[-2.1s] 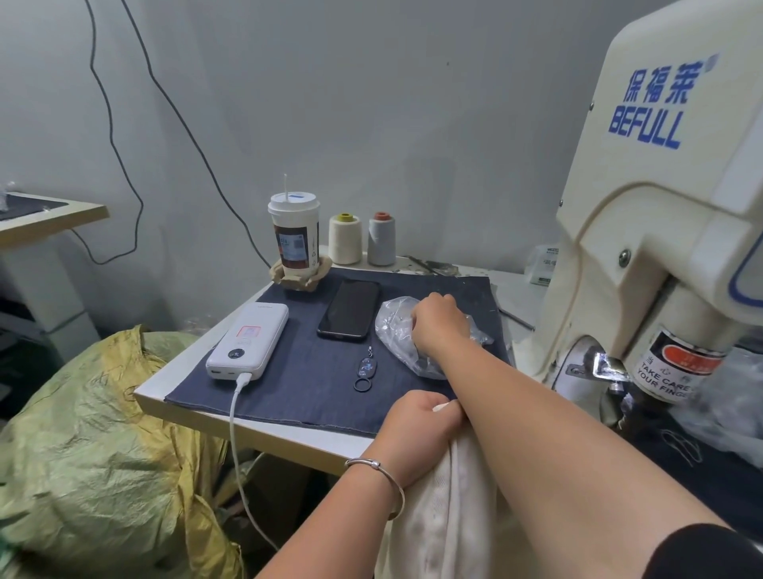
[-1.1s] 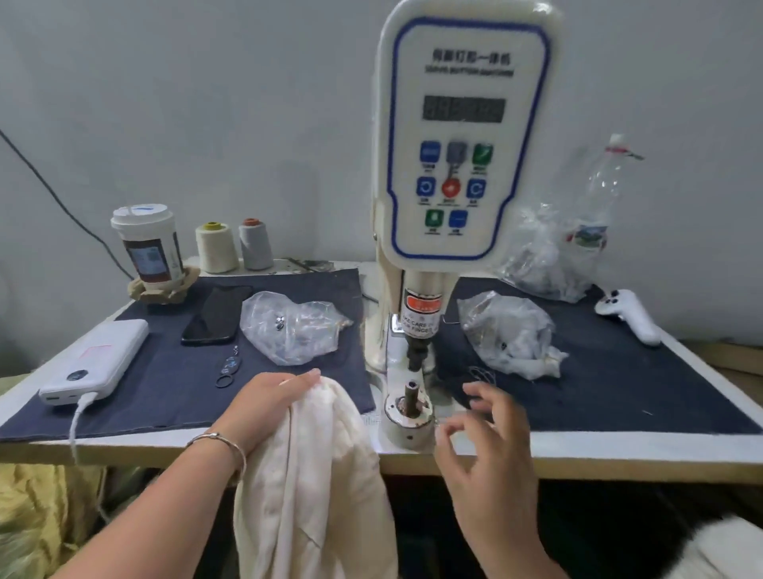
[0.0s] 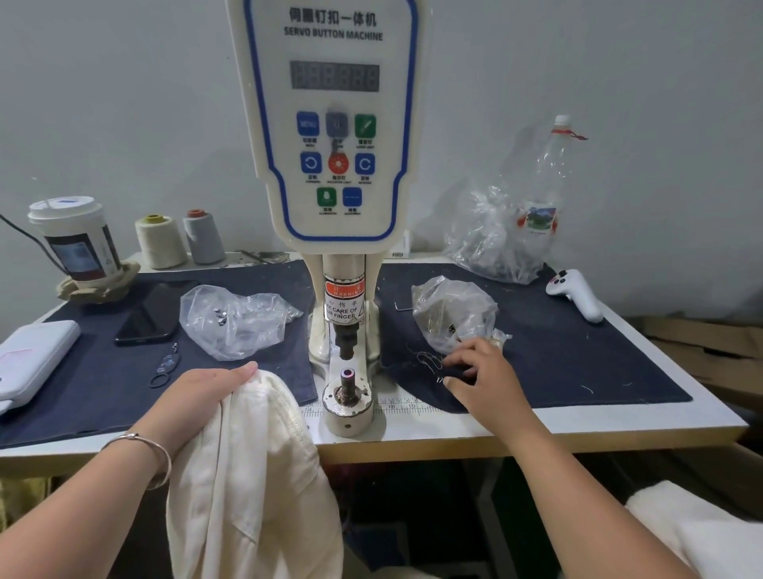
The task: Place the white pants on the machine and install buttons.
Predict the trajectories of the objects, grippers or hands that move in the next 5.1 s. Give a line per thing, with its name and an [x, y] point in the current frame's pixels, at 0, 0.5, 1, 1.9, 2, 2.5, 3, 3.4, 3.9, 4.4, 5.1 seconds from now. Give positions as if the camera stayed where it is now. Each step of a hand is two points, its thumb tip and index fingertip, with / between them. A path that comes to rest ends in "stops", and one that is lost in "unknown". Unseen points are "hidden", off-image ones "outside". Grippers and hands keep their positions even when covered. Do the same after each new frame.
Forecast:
white pants: [253, 478] [253, 480] [253, 479] [254, 481] [253, 479] [254, 489] [254, 492] [253, 498] [269, 536] [337, 485] [346, 463]
small metal button stud: hidden [440, 378] [440, 381] [390, 372] [383, 371] [348, 365] [340, 368] [341, 377] [341, 377] hidden hidden
left hand: [261, 363]/[262, 386] [259, 363]/[259, 382] [258, 362]/[259, 381] [258, 361]/[259, 384] [258, 359]/[261, 383] [259, 360]/[260, 387] [259, 359]/[260, 384] [257, 359]/[247, 393] [280, 467]/[328, 449] [310, 406]/[322, 412] [311, 343]/[319, 343]
right hand: [446, 376]/[440, 366] [442, 371]/[442, 373] [441, 373]/[444, 382] [443, 374]/[446, 381] [451, 364]/[450, 371] [353, 364]/[355, 367] [346, 368]/[349, 366] [375, 354]/[379, 370] [334, 532]/[298, 470] [382, 385]/[361, 391] [376, 329]/[387, 356]

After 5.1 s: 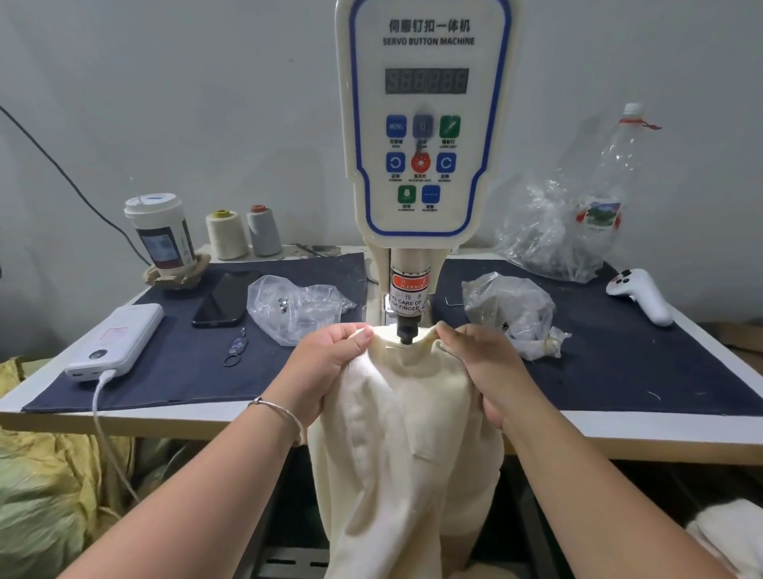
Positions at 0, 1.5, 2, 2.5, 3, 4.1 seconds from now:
white pants: [403, 448] [387, 467] [388, 466] [390, 465] [388, 467] [404, 445]
left hand: [370, 332]/[377, 333] [385, 344]/[377, 357] [383, 348]/[378, 358] [380, 351]/[379, 361] [374, 359]/[373, 366] [362, 333]/[375, 342]
right hand: [434, 322]/[443, 349] [449, 396]/[442, 377] [450, 379]/[448, 363] [448, 397]/[446, 375] [445, 391]/[449, 375] [436, 340]/[433, 337]

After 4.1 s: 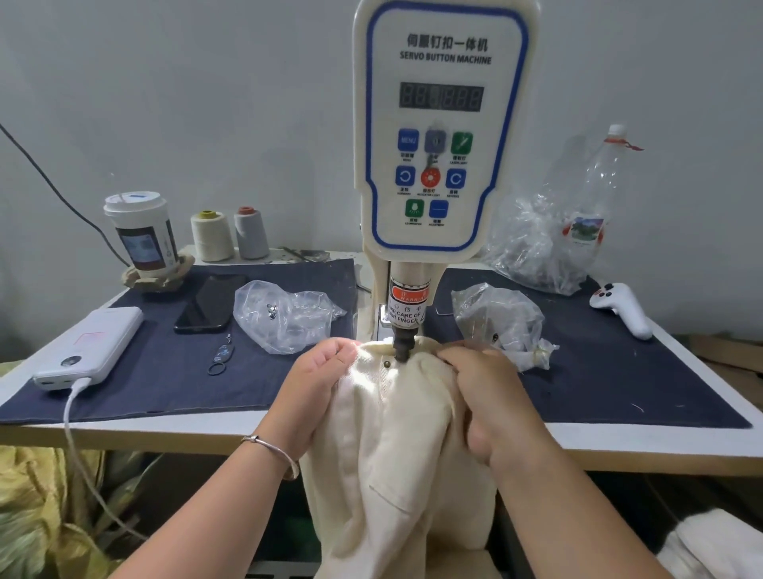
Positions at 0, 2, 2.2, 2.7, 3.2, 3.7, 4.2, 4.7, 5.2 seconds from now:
white pants: [399, 460] [287, 468] [306, 461] [304, 466] [300, 456] [299, 452] [299, 455] [302, 468] [304, 473]
left hand: [357, 345]/[369, 354] [255, 388]/[279, 399] [274, 386]/[285, 387] [261, 393]/[260, 386] [280, 387]/[276, 385] [278, 393]/[265, 383] stops
right hand: [432, 352]/[430, 350] [518, 362]/[509, 360] [511, 336]/[499, 339] [500, 337]/[500, 341] [509, 340]/[505, 341] [510, 330]/[508, 338] [508, 334]/[505, 342] [397, 367]/[395, 369] [399, 364]/[393, 367]

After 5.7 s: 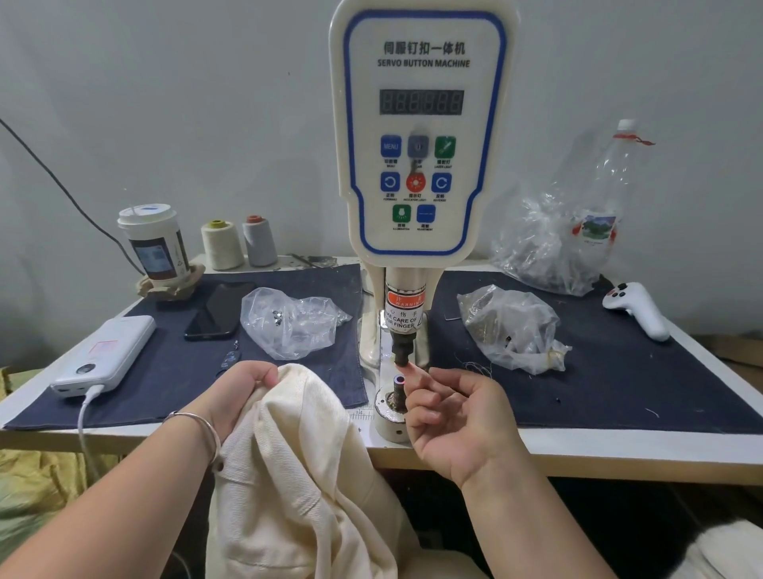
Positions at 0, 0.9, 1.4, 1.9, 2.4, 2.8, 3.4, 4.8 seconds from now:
white pants: [304, 478] [303, 480] [302, 481] [304, 481] [303, 482] [307, 487] [305, 488] [357, 571]
small metal button stud: hidden hidden hidden [490, 390] [449, 376] [410, 363] [398, 376] [399, 401]
left hand: [279, 394]/[268, 388] [278, 393]/[275, 392] [278, 393]/[274, 394] [277, 395]/[271, 392] [276, 394]/[272, 393] [277, 394]/[276, 395] [277, 395]/[274, 393] [320, 538]/[349, 509]
right hand: [423, 377]/[393, 365] [487, 384]/[486, 374] [492, 381]/[486, 386] [496, 392]/[491, 393] [488, 379]/[485, 381] [409, 370]/[406, 368] [397, 376]/[398, 372] [467, 487]/[415, 449]

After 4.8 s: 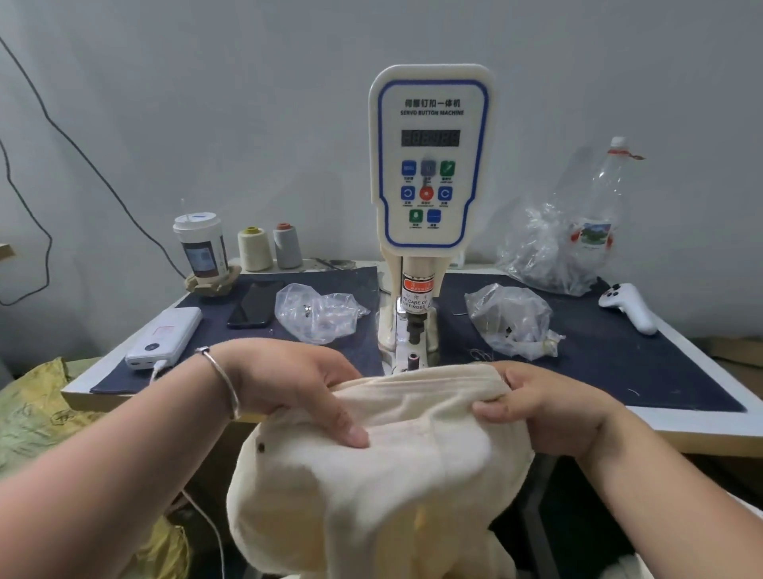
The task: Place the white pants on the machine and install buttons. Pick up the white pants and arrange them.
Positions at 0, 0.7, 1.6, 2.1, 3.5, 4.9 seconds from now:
white pants: [381, 472] [402, 426] [402, 439] [399, 443] [390, 425] [451, 497]
small metal button cap: hidden hidden hidden hidden [395, 355] [501, 319]
left hand: [356, 442]/[375, 435] [377, 340]/[361, 355] [384, 349]/[347, 367] [379, 351]/[356, 378] [366, 338]/[346, 362] outside/[373, 578]
right hand: [462, 417]/[424, 393] [439, 343]/[427, 346] [440, 342]/[452, 360] [442, 342]/[451, 359] [440, 343]/[446, 344] [527, 346]/[467, 338]

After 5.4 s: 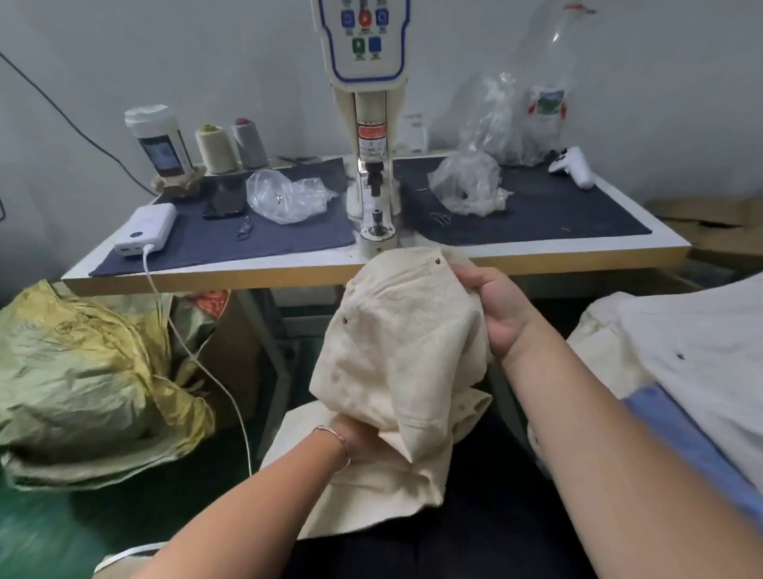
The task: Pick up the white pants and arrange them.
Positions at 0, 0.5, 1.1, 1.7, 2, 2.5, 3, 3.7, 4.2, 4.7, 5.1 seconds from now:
white pants: [399, 376] [475, 378] [428, 311] [327, 302] [328, 292] [332, 283] [328, 288] [334, 295] stops
small metal button cap: hidden hidden hidden hidden hidden hidden hidden [478, 157] [384, 190] [377, 199] [375, 197]
left hand: [421, 464]/[398, 413] [408, 509]/[412, 491] [410, 284]/[427, 263] [299, 231]/[299, 247] [315, 221]/[290, 242] [328, 220]/[296, 237] stops
right hand: [432, 271]/[412, 265] [420, 217]/[406, 223] [423, 236]/[386, 243] [389, 292]/[398, 304] [460, 191]/[454, 198] [453, 197]/[466, 202] [463, 193]/[462, 197] [480, 163]/[480, 159] [387, 197]/[385, 191] [382, 204]/[379, 195] [383, 203]/[378, 196]

